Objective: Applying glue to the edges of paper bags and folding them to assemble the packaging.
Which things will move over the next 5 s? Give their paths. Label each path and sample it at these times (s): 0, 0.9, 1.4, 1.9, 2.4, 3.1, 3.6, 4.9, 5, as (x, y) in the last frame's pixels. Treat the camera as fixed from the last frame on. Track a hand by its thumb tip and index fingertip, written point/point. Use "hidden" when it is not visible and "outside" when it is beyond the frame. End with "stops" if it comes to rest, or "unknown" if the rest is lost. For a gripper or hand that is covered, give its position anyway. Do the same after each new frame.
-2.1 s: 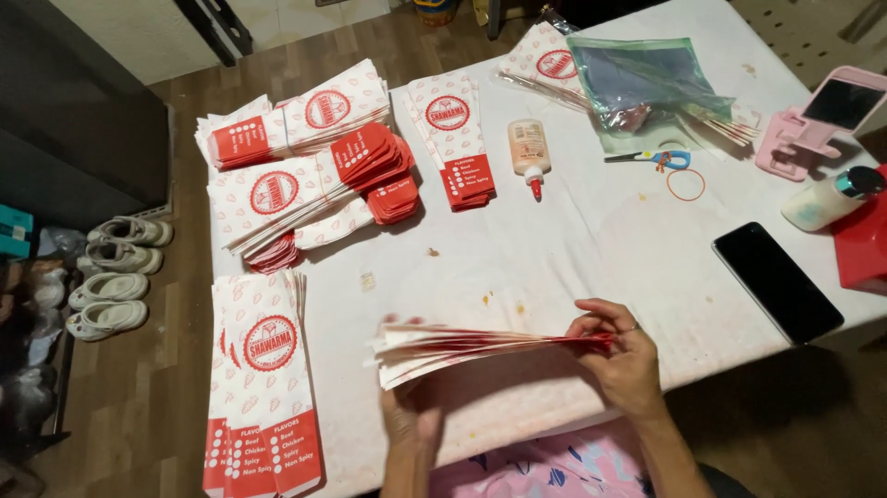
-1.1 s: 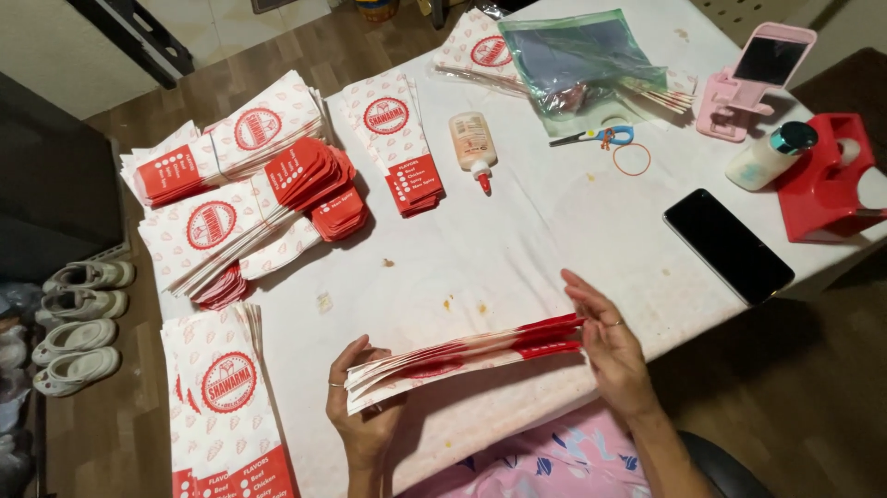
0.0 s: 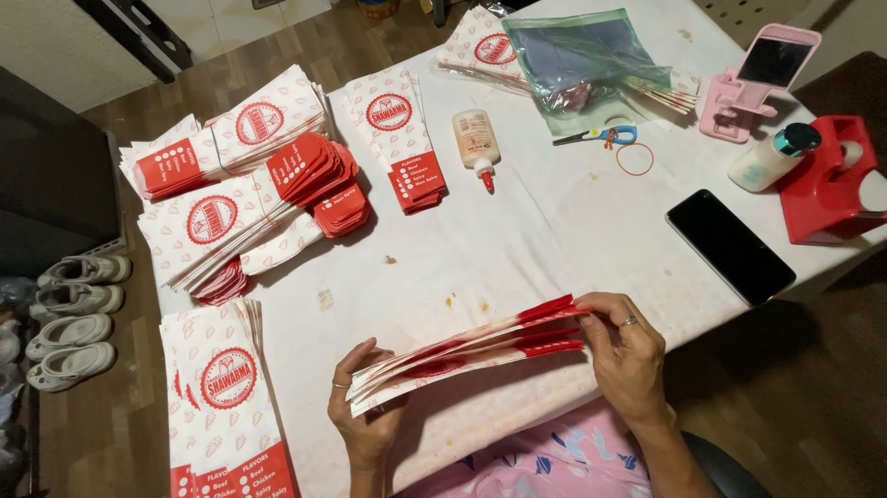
right hand: (587, 314)/(579, 304) (581, 311)/(567, 295) (577, 313)/(564, 302) (563, 313)/(557, 301) (571, 327)/(563, 321) (555, 331)/(560, 316) (585, 332)/(580, 322) (580, 316)/(563, 287) (576, 315)/(557, 288)

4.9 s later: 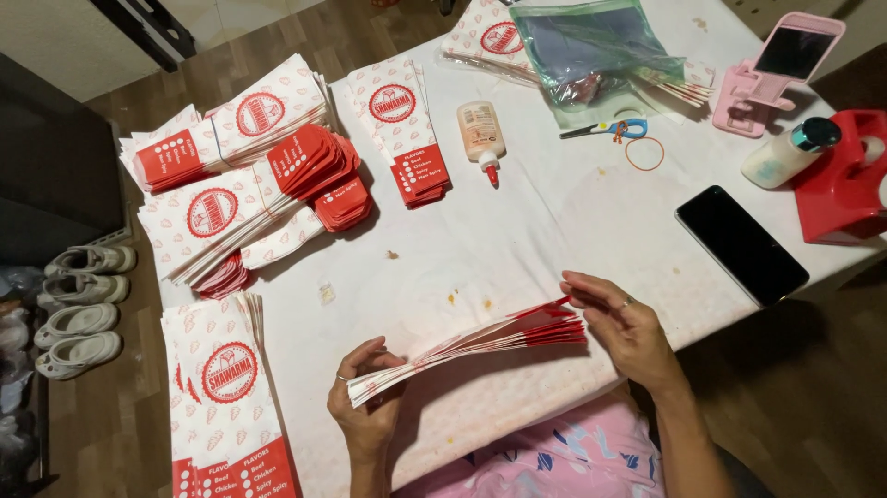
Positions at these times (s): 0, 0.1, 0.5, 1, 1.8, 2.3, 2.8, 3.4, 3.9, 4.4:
stack of red and white shawarma bags: (467, 343) (468, 342) (465, 344) (467, 347) (467, 347) (471, 359) (471, 368) (435, 442) (429, 452) (424, 461)
left hand: (410, 371)/(379, 340) (410, 371)/(379, 340) (407, 370)/(379, 342) (405, 369)/(379, 342) (408, 369)/(379, 339) (413, 391)/(381, 343) (407, 389)/(386, 355) (557, 459)/(556, 470) unknown
right hand: (586, 312)/(569, 283) (582, 312)/(562, 283) (581, 317)/(565, 312) (579, 322)/(567, 315) (577, 373)/(569, 323) (566, 353)/(561, 323) (577, 353)/(575, 347) (603, 451)/(603, 444) unknown

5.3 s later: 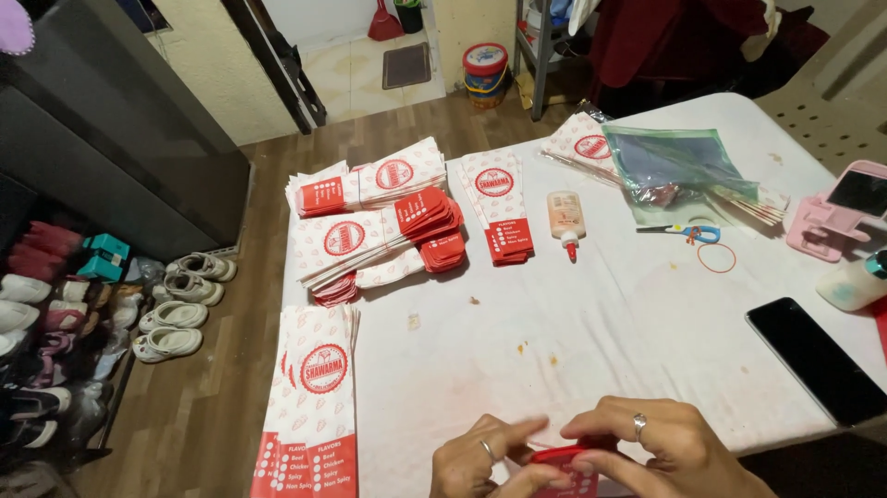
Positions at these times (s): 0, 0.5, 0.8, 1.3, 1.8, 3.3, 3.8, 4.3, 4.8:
stack of red and white shawarma bags: (554, 473) (554, 472) (576, 438) (502, 408) (557, 259) (500, 201) stops
red and white shawarma paper bag: hidden hidden hidden hidden hidden (528, 358) (544, 364) stops
left hand: (563, 468)/(546, 427) (549, 440)/(542, 448) (539, 482)/(514, 419) (451, 422)/(438, 384) (323, 398)/(309, 388) (537, 469)/(539, 446) (579, 479)/(572, 463) (572, 464)/(573, 456) (534, 473)/(547, 453)
right hand: (580, 459)/(569, 432) (593, 447)/(581, 418) (637, 417)/(621, 392) (581, 410)/(570, 381) (635, 266)/(637, 252) (576, 481)/(565, 445) (592, 484)/(588, 463) (595, 464)/(590, 459) (582, 468)/(569, 437)

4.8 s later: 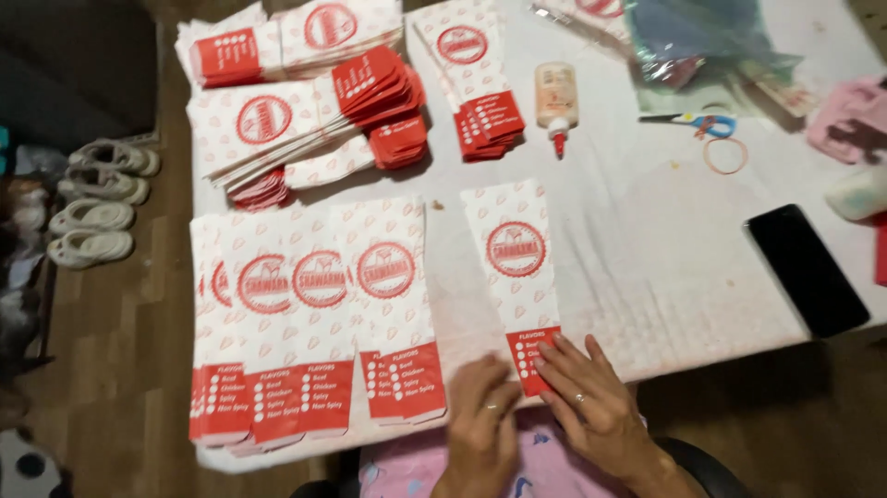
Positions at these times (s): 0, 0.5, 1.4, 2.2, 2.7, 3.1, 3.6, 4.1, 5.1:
red and white shawarma paper bag: (521, 281) (652, 248) (655, 243) (655, 243) (681, 239) (723, 235) stops
red and white shawarma paper bag: (395, 303) (487, 283) (510, 282) (512, 281) (598, 256) (655, 246) (661, 245) stops
red and white shawarma paper bag: hidden (386, 302) (386, 302) (386, 302) (386, 302) (386, 302) (386, 302) (392, 304) (529, 264)
left hand: (498, 396)/(513, 377) (523, 393)/(541, 325) (534, 402)/(533, 388) (514, 385)/(532, 358) (613, 363)/(627, 325) (680, 349)/(690, 312) (690, 353)/(696, 329) (450, 348)/(461, 331) (530, 348)/(526, 318)
right hand: (549, 389)/(538, 360) (678, 344)/(668, 318) (558, 402)/(552, 387) (574, 377)/(559, 367) (701, 345)/(701, 320) (750, 334)/(746, 309) (755, 338)/(754, 317) (721, 338)/(720, 325) (589, 381)/(585, 351)

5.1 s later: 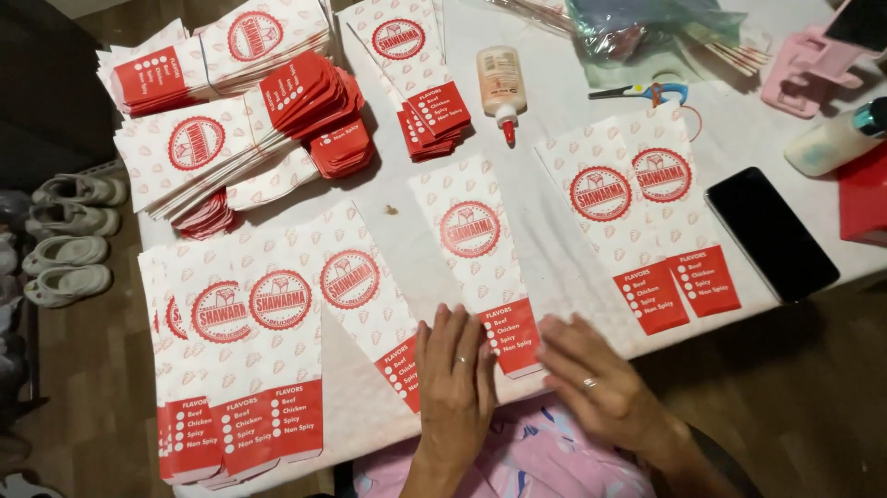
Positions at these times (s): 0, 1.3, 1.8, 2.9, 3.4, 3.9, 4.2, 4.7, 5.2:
red and white shawarma paper bag: (484, 261) (502, 270) (576, 247) stops
red and white shawarma paper bag: (370, 307) (370, 307) (370, 307) (456, 281) (453, 288) (450, 287) (449, 284) (451, 280) (485, 273)
left hand: (489, 350)/(481, 320) (510, 379)/(529, 344) (598, 347)/(605, 319) (492, 352)/(480, 318) (492, 408)/(487, 391) (487, 398)/(484, 397) (478, 397)/(481, 394) (487, 384)/(481, 372) (502, 384)/(508, 345)
right hand: (553, 376)/(544, 347) (572, 358)/(553, 353) (662, 333)/(663, 311) (511, 404)/(503, 376) (510, 402)/(503, 386) (505, 394)/(497, 382) (508, 393)/(501, 384) (509, 377)/(506, 380) (579, 353)/(569, 334)

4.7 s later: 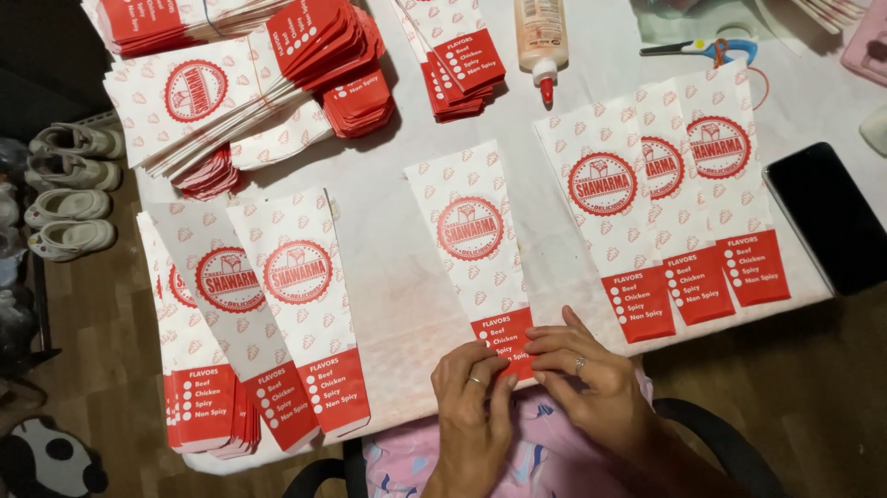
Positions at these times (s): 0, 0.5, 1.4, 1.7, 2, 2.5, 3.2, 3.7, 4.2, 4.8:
red and white shawarma paper bag: (482, 266) (528, 261) (595, 256) stops
red and white shawarma paper bag: (310, 307) (310, 307) (310, 307) (317, 311) (443, 287) (455, 279) (459, 277) (466, 276) (508, 261) (508, 262)
red and white shawarma paper bag: (248, 315) (248, 315) (248, 315) (254, 323) (378, 290) (394, 287) stops
left hand: (510, 374)/(504, 361) (526, 374)/(534, 334) (464, 374)/(473, 334) (330, 362)/(298, 324) (450, 340)/(415, 298) (482, 411)/(483, 394) (486, 386)/(484, 384) (475, 391)/(487, 366) (527, 374)/(538, 345) (528, 372)/(539, 346)
right hand: (535, 369)/(532, 372) (613, 347)/(605, 328) (656, 344)/(656, 324) (610, 338)/(611, 320) (498, 402)/(485, 374) (495, 409)/(481, 369) (506, 387)/(508, 386) (532, 376)/(513, 378) (593, 359)/(594, 336) (593, 360)/(596, 338)

